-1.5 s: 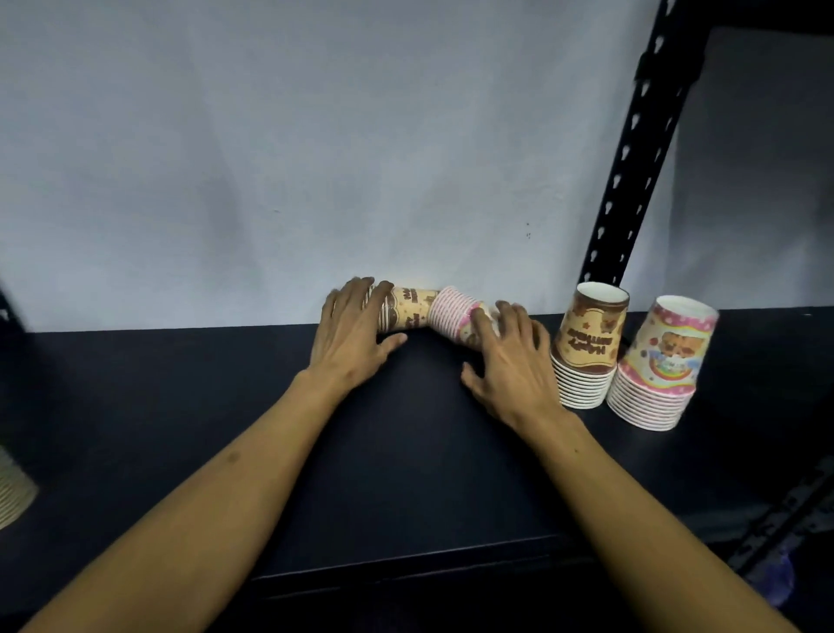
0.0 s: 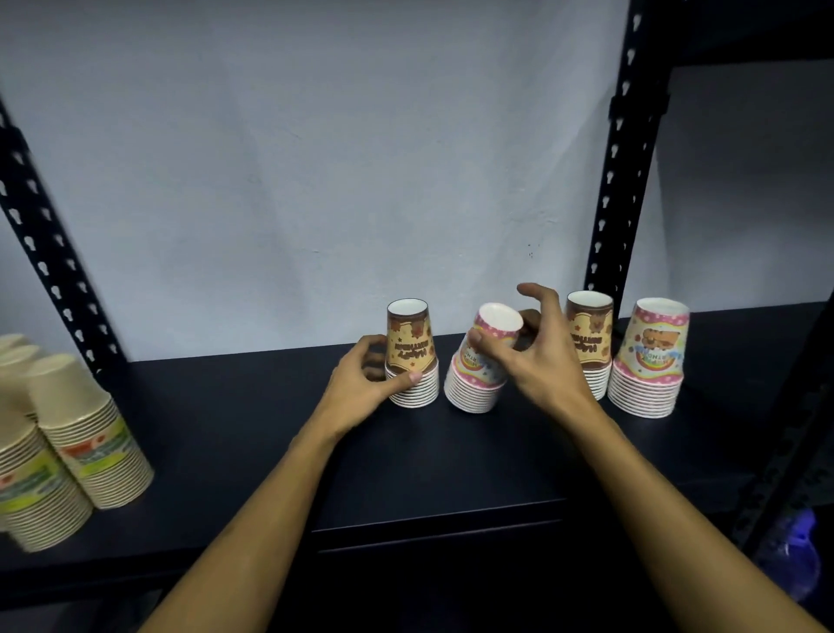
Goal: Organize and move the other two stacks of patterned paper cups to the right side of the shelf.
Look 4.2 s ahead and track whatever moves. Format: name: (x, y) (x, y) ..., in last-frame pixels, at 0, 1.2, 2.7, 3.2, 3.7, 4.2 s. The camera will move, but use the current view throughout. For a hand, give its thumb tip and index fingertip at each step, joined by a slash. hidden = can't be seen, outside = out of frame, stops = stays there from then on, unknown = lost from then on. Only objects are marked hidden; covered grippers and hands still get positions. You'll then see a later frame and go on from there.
brown birthday cup stack: (410, 352) (428, 358) (592, 379) (590, 378) (588, 378) (581, 385)
pink patterned cup stack: (481, 359) (487, 362) (665, 393) (661, 388) (657, 387) (644, 408)
left hand: (421, 377)/(396, 343) (431, 390)/(420, 349) (601, 424)/(561, 379) (600, 421)/(561, 376) (602, 423)/(562, 375) (580, 444)/(521, 394)
right hand: (473, 333)/(517, 288) (474, 401)/(497, 350) (657, 430)/(690, 394) (660, 427)/(681, 383) (659, 426)/(673, 375) (647, 458)/(721, 428)

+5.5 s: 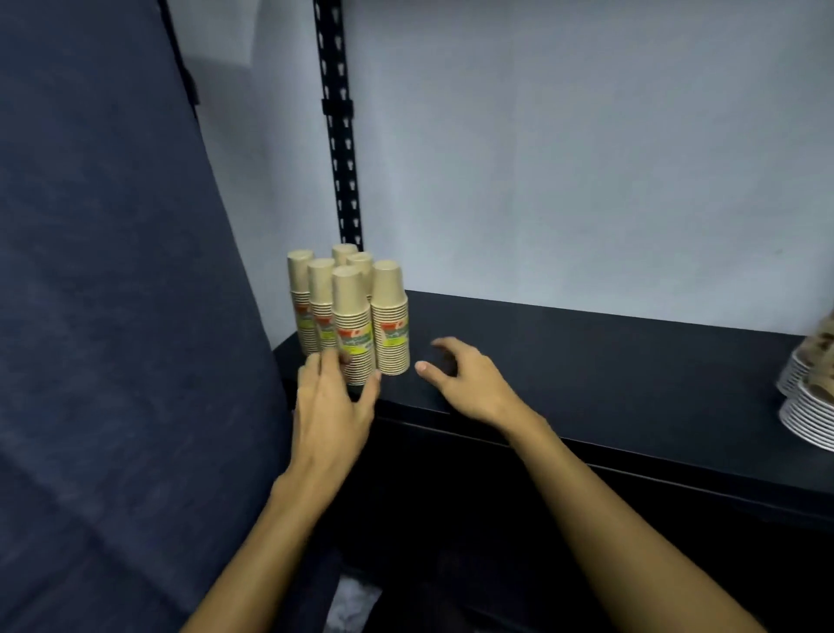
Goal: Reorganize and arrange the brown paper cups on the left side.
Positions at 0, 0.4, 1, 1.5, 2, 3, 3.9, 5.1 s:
plain brown paper cup stack: (353, 325) (353, 324) (504, 323) (545, 294) (547, 276) (549, 273) (551, 271) (568, 255)
plain brown paper cup stack: (390, 318) (392, 319) (546, 326) (583, 295) (582, 275) (581, 273) (584, 270) (606, 253)
left hand: (376, 375)/(352, 368) (376, 357)/(342, 339) (509, 355)/(489, 325) (548, 323)/(535, 300) (549, 304)/(535, 281) (553, 304)/(531, 285) (550, 315)/(526, 290) (440, 322)/(423, 309)
right hand: (416, 365)/(430, 344) (380, 344)/(398, 312) (529, 348)/(538, 323) (563, 319)/(576, 302) (563, 299)/(575, 287) (558, 309)/(577, 291) (556, 311)/(579, 298) (477, 355)/(481, 338)

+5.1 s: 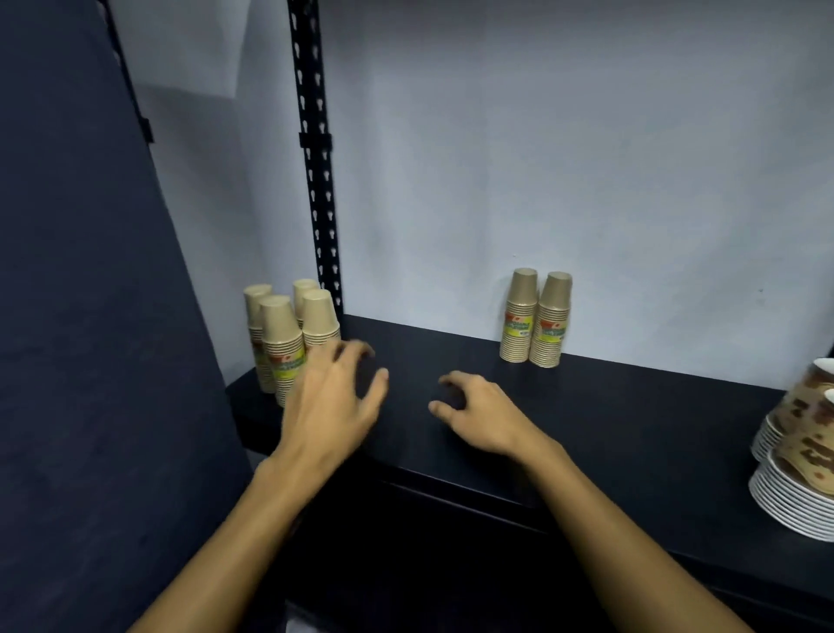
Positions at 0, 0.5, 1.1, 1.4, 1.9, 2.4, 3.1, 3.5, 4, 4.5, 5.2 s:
plain brown paper cup stack: (283, 346) (287, 352) (319, 355) (381, 360) (509, 380) (529, 384) (521, 360) (515, 335) (517, 328) (519, 325) (512, 320)
plain brown paper cup stack: (321, 322) (320, 345) (352, 350) (416, 358) (551, 389) (577, 396) (564, 365) (551, 339) (550, 331) stops
left hand: (386, 370)/(371, 354) (288, 318)/(263, 299) (319, 329)/(305, 313) (384, 337)/(370, 318) (513, 359)/(504, 336) (543, 433)/(521, 375) (536, 403)/(511, 369) (528, 372)/(502, 351) (527, 366)/(499, 351) (524, 365)/(498, 349) (525, 383)/(483, 368)
right hand: (430, 403)/(440, 382) (312, 330)/(338, 303) (342, 350)/(362, 321) (405, 361)/(427, 329) (544, 392)/(562, 363) (553, 438)/(578, 402) (546, 404)/(560, 378) (538, 375)/(554, 353) (533, 369)/(554, 356) (539, 367)/(558, 358) (534, 375)/(553, 373)

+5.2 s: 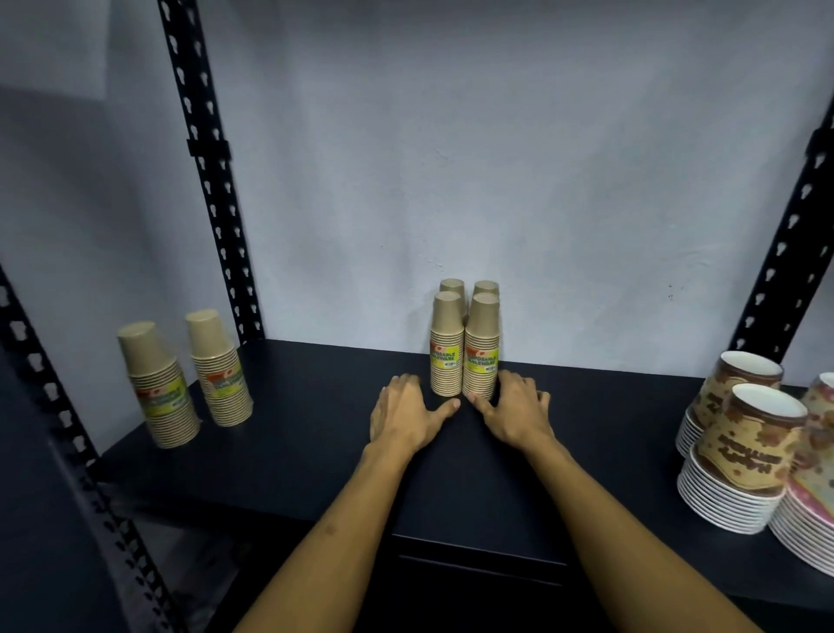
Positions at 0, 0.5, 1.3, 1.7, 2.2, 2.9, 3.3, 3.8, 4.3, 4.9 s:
plain brown paper cup stack: (159, 385) (159, 385) (159, 385) (159, 385) (158, 385) (266, 386) (387, 395) (447, 397) (443, 379) (444, 364)
plain brown paper cup stack: (219, 368) (219, 368) (219, 368) (219, 368) (216, 369) (309, 380) (432, 393) (493, 405) (485, 384) (483, 367)
left hand: (460, 401)/(417, 388) (458, 452)/(424, 420) (442, 481)/(422, 442) (266, 426)/(252, 395) (169, 350)/(113, 309) (277, 375)/(262, 355) (406, 390)/(387, 356) (462, 455)/(440, 405) (459, 427)/(431, 388) (458, 411)/(426, 388)
right hand: (469, 391)/(489, 385) (472, 412)/(497, 400) (464, 466)/(471, 437) (334, 444)/(344, 419) (189, 328)/(231, 300) (286, 362)/(311, 349) (415, 381)/(442, 369) (480, 428)/(502, 395) (473, 433)/(493, 407) (472, 413)/(491, 391)

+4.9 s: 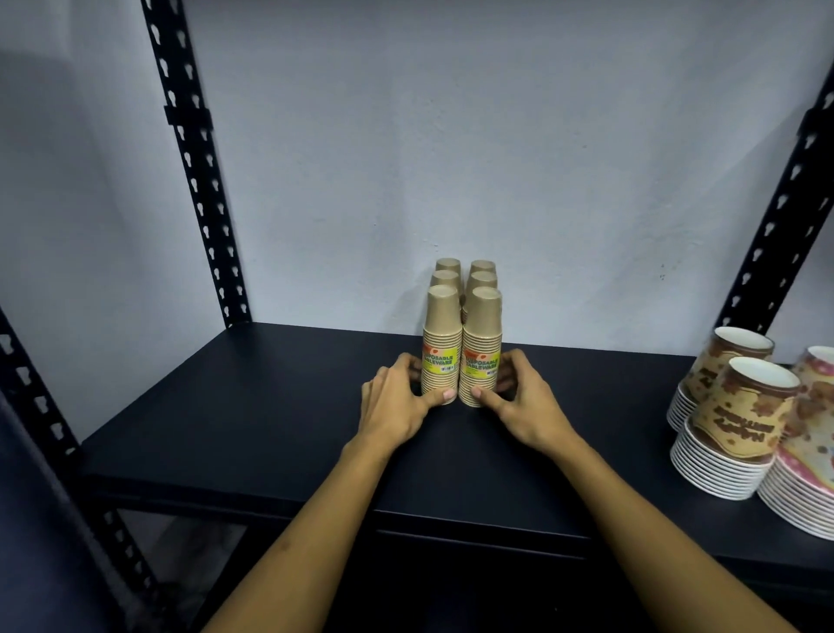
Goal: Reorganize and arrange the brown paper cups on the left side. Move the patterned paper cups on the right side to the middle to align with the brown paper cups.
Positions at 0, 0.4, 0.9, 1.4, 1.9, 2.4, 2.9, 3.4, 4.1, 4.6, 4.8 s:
plain brown paper cup stack: (448, 265) (448, 265) (448, 265) (448, 265) (448, 265) (448, 266) (442, 271) (428, 284) stops
plain brown paper cup stack: (482, 266) (482, 266) (482, 266) (482, 266) (482, 266) (483, 267) (477, 273) (468, 286) stops
plain brown paper cup stack: (444, 279) (444, 279) (444, 279) (444, 279) (444, 279) (444, 279) (438, 286) (423, 300) stops
plain brown paper cup stack: (482, 281) (482, 281) (482, 281) (482, 281) (482, 281) (482, 280) (477, 287) (466, 303) stops
plain brown paper cup stack: (442, 345) (442, 343) (442, 343) (440, 342) (442, 341) (441, 343) (436, 352) (419, 376) (428, 396) stops
plain brown paper cup stack: (481, 347) (480, 346) (481, 345) (479, 345) (480, 346) (480, 346) (476, 355) (464, 380) (474, 392) stops
left hand: (457, 390)/(423, 368) (457, 387)/(423, 366) (453, 386)/(421, 363) (455, 383)/(423, 361) (391, 292)/(400, 307) (422, 293)/(452, 308) (423, 306)/(454, 318) (407, 320)/(439, 335) (393, 437)/(365, 406) (544, 551)/(497, 484) (638, 548)/(601, 529)
right hand: (471, 392)/(489, 370) (468, 389)/(488, 368) (467, 389)/(490, 372) (468, 389)/(491, 371) (515, 308)/(507, 309) (503, 295)/(467, 306) (492, 308)/(455, 322) (482, 324)/(445, 341) (510, 437)/(513, 414) (578, 514)/(587, 482) (652, 539)/(660, 539)

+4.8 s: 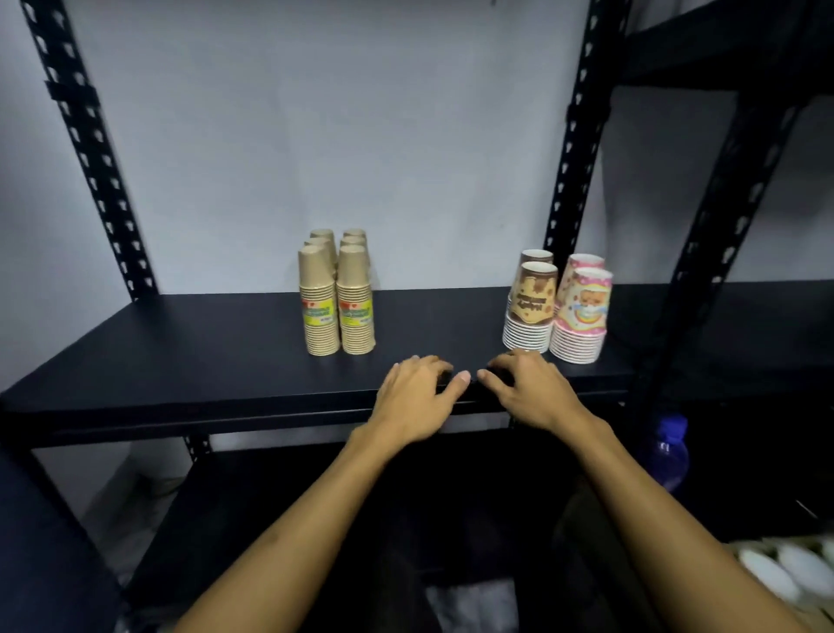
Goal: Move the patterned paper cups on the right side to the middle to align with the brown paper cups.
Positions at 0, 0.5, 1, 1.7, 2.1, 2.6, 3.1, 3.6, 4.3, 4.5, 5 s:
brown birthday cup stack: (530, 308) (533, 308) (493, 311) (402, 304) (395, 302) (395, 302) (396, 291) (391, 286) (390, 285) (390, 285) (390, 266)
pink patterned cup stack: (582, 316) (583, 315) (545, 313) (448, 295) (440, 293) (440, 292) (440, 283) (433, 275) (432, 270) (432, 269) (457, 269)
left hand: (466, 373)/(453, 379) (546, 283)/(515, 260) (506, 289)/(497, 272) (410, 286)/(407, 265) (400, 283)/(399, 261) (399, 282)/(398, 260) (402, 271)/(398, 253) (398, 268)/(394, 250) (396, 270)/(389, 252) (396, 270)/(389, 252) (540, 257)/(524, 225)
right hand: (478, 372)/(488, 378) (585, 285)/(611, 275) (538, 289)/(554, 270) (440, 279)/(452, 257) (433, 277)/(444, 255) (435, 279)/(442, 256) (434, 273)/(444, 250) (428, 267)/(436, 246) (424, 269)/(436, 248) (424, 267)/(437, 246) (585, 233)/(588, 229)

